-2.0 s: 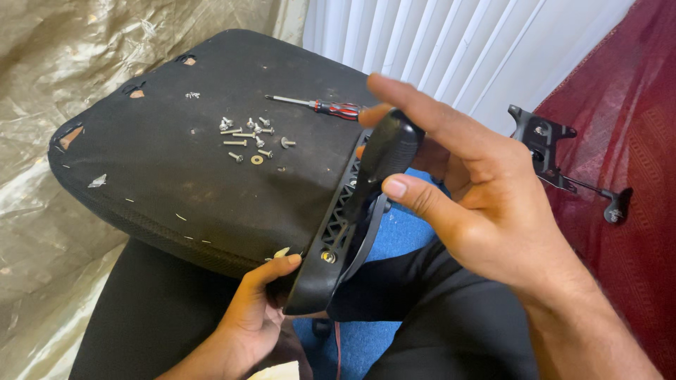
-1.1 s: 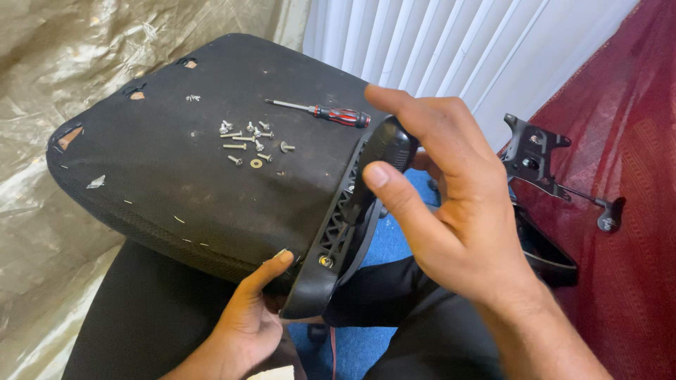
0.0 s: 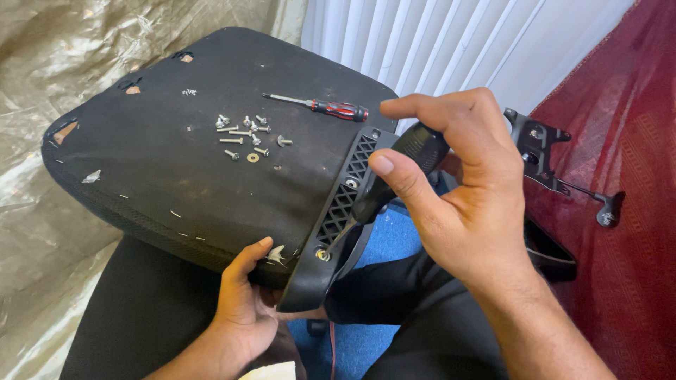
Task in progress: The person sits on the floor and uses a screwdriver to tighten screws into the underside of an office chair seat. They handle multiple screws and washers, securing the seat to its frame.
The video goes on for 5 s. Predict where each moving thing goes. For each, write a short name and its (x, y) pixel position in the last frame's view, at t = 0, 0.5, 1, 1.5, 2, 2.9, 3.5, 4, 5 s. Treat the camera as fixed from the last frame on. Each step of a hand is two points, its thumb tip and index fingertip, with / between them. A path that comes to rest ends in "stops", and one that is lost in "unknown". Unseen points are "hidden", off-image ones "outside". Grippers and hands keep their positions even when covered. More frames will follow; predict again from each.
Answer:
black-handled screwdriver: (380, 190) (378, 183) (364, 179) (357, 174) (359, 186) (378, 175) (382, 181) (376, 186) (377, 176)
right hand: (375, 154)/(391, 102) (378, 154)/(389, 96) (364, 172)/(377, 88) (362, 168)/(363, 86) (344, 165)/(359, 101) (409, 147)/(395, 85) (396, 155)/(393, 102) (381, 174)/(388, 116) (391, 158)/(390, 83)

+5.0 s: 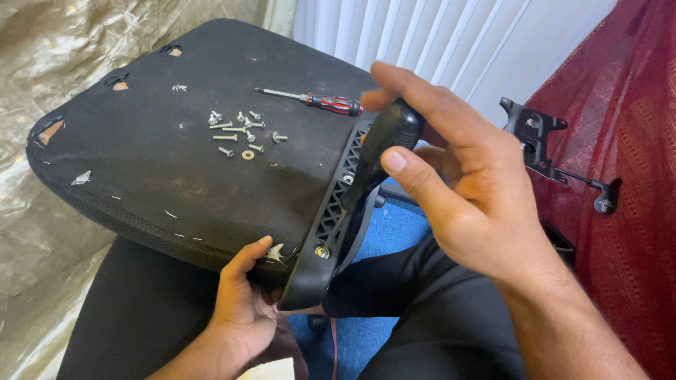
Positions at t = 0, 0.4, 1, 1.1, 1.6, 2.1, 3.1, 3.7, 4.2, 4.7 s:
left hand: (267, 241)/(285, 253) (266, 240)/(297, 249) (274, 241)/(302, 253) (282, 255)/(287, 244) (302, 262)/(278, 245) (299, 260)/(282, 254) (300, 258)/(288, 256) (300, 261)/(300, 259) stops
right hand: (384, 153)/(379, 76) (380, 154)/(385, 80) (386, 152)/(383, 82) (393, 153)/(384, 72) (382, 151)/(375, 76) (386, 144)/(383, 90) (352, 155)/(365, 107) (369, 158)/(382, 75) (359, 169)/(367, 91) (365, 169)/(374, 91)

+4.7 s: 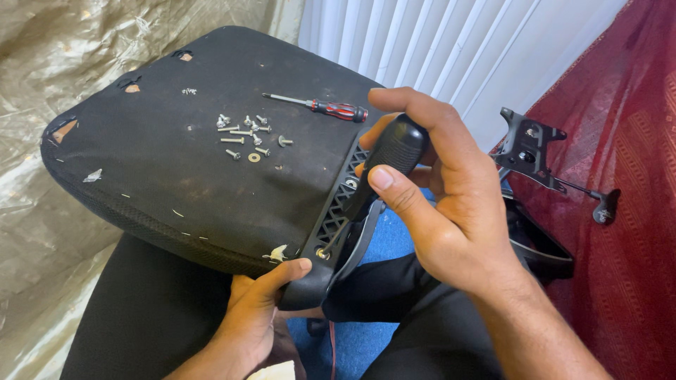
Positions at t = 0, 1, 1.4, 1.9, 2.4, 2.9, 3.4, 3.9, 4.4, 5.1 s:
black-handled screwdriver: (369, 184) (379, 181) (383, 181) (379, 181) (373, 185) (371, 185) (379, 184) (389, 183) (380, 180) (375, 176)
right hand: (373, 173)/(383, 99) (371, 158)/(396, 99) (385, 160)/(392, 98) (388, 164)/(387, 104) (380, 177)/(368, 121) (363, 173)/(362, 108) (379, 155)/(381, 108) (394, 145)/(399, 108) (389, 155)/(398, 92) (395, 159)/(393, 90)

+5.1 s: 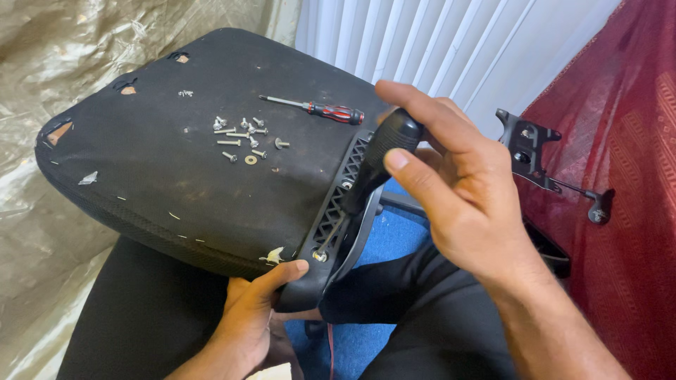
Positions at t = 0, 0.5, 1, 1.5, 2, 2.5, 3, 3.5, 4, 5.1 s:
left hand: (303, 259)/(302, 263) (301, 259)/(296, 264) (302, 264)/(298, 267) (301, 264)/(299, 265) (302, 259)/(297, 264) (300, 259)/(283, 262) (300, 259)/(288, 265) (298, 262)/(291, 262) (301, 258)/(295, 266) (299, 260)/(298, 265)
right hand: (388, 161)/(385, 93) (385, 158)/(376, 102) (379, 157)/(375, 103) (376, 160)/(380, 114) (373, 161)/(385, 101) (362, 170)/(373, 105) (368, 163)/(379, 104) (370, 176)/(382, 103) (373, 171)/(374, 102) (374, 159)/(377, 99)

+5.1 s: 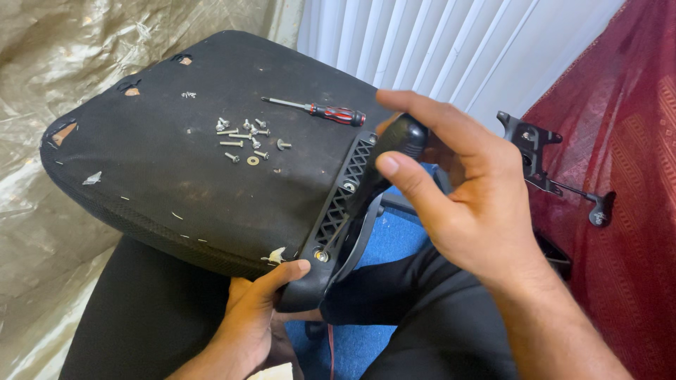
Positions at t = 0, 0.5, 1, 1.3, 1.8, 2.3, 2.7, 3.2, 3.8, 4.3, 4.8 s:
right hand: (381, 162)/(385, 102) (386, 171)/(391, 94) (391, 165)/(385, 95) (358, 171)/(376, 114) (366, 174)/(377, 114) (377, 165)/(382, 109) (400, 159)/(380, 109) (386, 158)/(382, 108) (381, 155)/(380, 109) (373, 170)/(383, 114) (364, 160)/(380, 111)

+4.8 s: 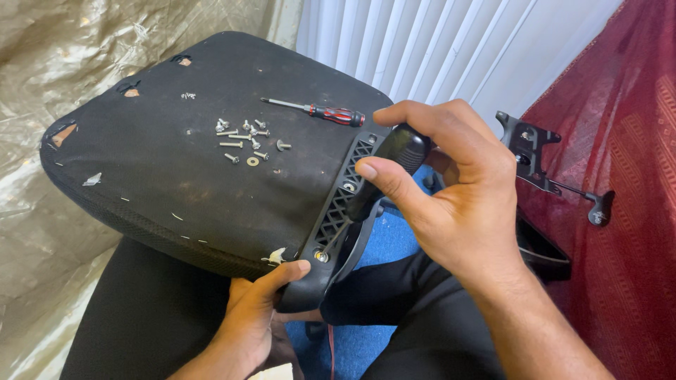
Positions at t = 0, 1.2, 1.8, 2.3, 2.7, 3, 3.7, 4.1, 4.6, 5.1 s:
black-handled screwdriver: (372, 188) (375, 193) (372, 189) (379, 187) (382, 181) (387, 181) (372, 179) stops
right hand: (363, 162)/(379, 112) (375, 170)/(385, 124) (367, 167)/(379, 110) (373, 159)/(392, 112) (391, 159)/(398, 99) (393, 153)/(402, 102) (385, 175)/(389, 86) (371, 164)/(381, 104) (383, 158)/(392, 107) (383, 161)/(385, 103)

